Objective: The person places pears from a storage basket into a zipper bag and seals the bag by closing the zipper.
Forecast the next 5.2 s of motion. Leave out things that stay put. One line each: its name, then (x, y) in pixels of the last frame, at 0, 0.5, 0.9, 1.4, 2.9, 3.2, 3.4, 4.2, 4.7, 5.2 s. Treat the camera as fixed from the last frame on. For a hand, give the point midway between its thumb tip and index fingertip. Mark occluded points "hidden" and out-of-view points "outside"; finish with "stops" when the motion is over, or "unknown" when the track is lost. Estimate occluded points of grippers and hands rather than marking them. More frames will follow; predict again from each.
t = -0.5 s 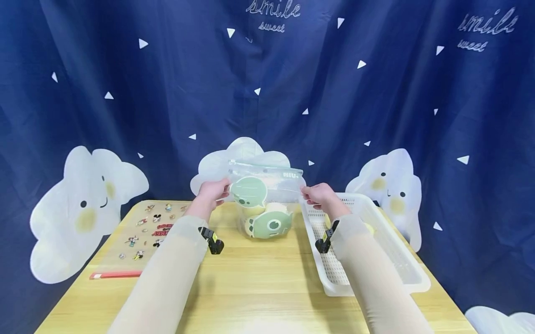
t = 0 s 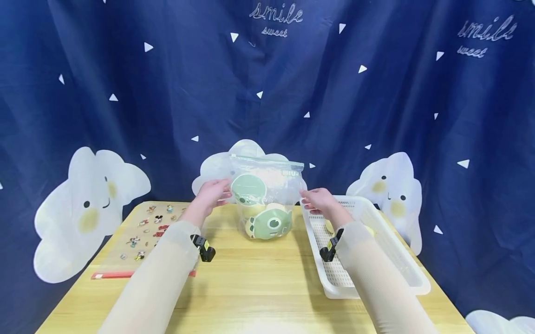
Mickey-print bag with red zipper: (150, 237) (150, 237) (150, 237) (160, 244) (246, 257) (256, 248) stops
left hand: (227, 181) (202, 206) (167, 265) (171, 272) (262, 207) (230, 206) (240, 206) (246, 202) stops
right hand: (301, 195) (303, 207) (292, 248) (292, 246) (269, 230) (304, 219) (301, 220) (301, 216) (331, 214) (342, 241)

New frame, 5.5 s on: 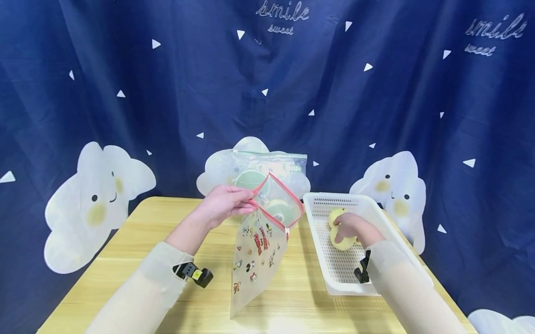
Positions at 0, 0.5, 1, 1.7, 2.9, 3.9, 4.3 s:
Mickey-print bag with red zipper: (262, 242) (261, 242) (261, 243) (261, 244) (261, 237) (254, 235) (252, 234)
yellow pear: (342, 238) (342, 226) (340, 198) (303, 188) (248, 257) (242, 252) (241, 251)
right hand: (336, 234) (339, 222) (340, 190) (303, 180) (306, 183) (341, 198) (342, 210)

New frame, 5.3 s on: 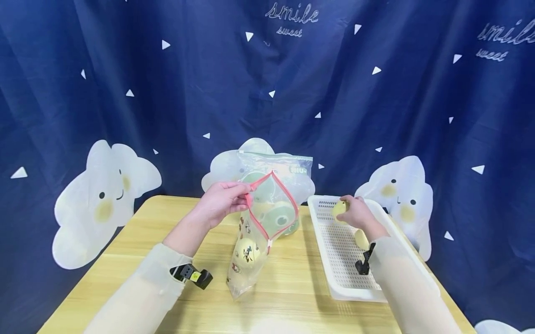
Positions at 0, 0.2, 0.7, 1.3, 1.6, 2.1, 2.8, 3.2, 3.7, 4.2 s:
yellow pear: (342, 211) (346, 205) (349, 198) (335, 191) (325, 191) (301, 193) (273, 212) (268, 213) (261, 257) (259, 259)
right hand: (340, 209) (343, 203) (346, 196) (326, 191) (317, 190) (291, 192) (264, 210) (264, 207) (301, 189) (339, 196)

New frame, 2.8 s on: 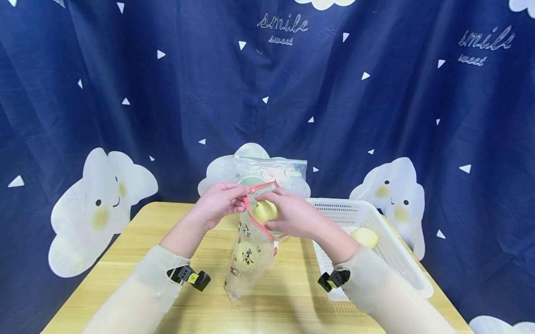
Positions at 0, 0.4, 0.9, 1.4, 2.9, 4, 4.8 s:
yellow pear: (245, 254) (243, 254) (236, 253) stops
yellow pear: (265, 212) (262, 213) (256, 257) stops
yellow pear: (364, 238) (364, 238) (364, 238) (364, 238) (352, 235) (314, 189) (267, 207)
right hand: (258, 213) (259, 209) (294, 191) (332, 197) (352, 236) (314, 195) (269, 211)

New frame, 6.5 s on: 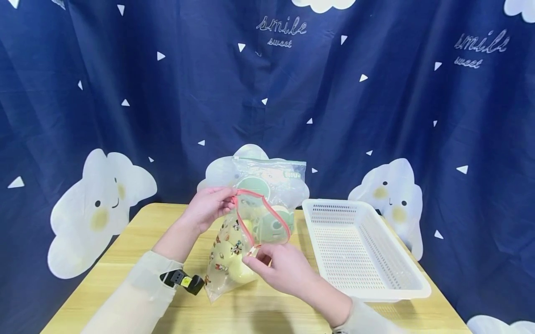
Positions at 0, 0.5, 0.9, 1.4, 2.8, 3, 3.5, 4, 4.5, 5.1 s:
Mickey-print bag with red zipper: (240, 243) (242, 244) (261, 246) (272, 248) (270, 246) (271, 245) (269, 249) stops
left hand: (236, 194) (236, 195) (234, 202) (238, 227) (224, 215) (227, 212) (224, 211) (227, 216) (220, 220) (238, 203)
right hand: (248, 266) (264, 253) (290, 217) (307, 222) (315, 221) (313, 224) (316, 221) (312, 226) (316, 228) (313, 224)

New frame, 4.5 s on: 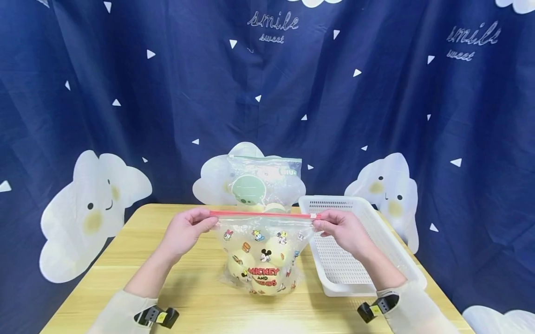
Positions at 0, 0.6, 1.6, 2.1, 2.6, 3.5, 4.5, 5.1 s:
Mickey-print bag with red zipper: (264, 252) (266, 250) (268, 253) (266, 253) (265, 250) (266, 250) (266, 238) (268, 237)
left hand: (215, 220) (233, 202) (306, 215) (288, 218) (248, 217) (221, 227) (228, 214) (229, 210)
right hand: (312, 225) (309, 221) (307, 221) (310, 221) (313, 221) (312, 219) (303, 215) (305, 214)

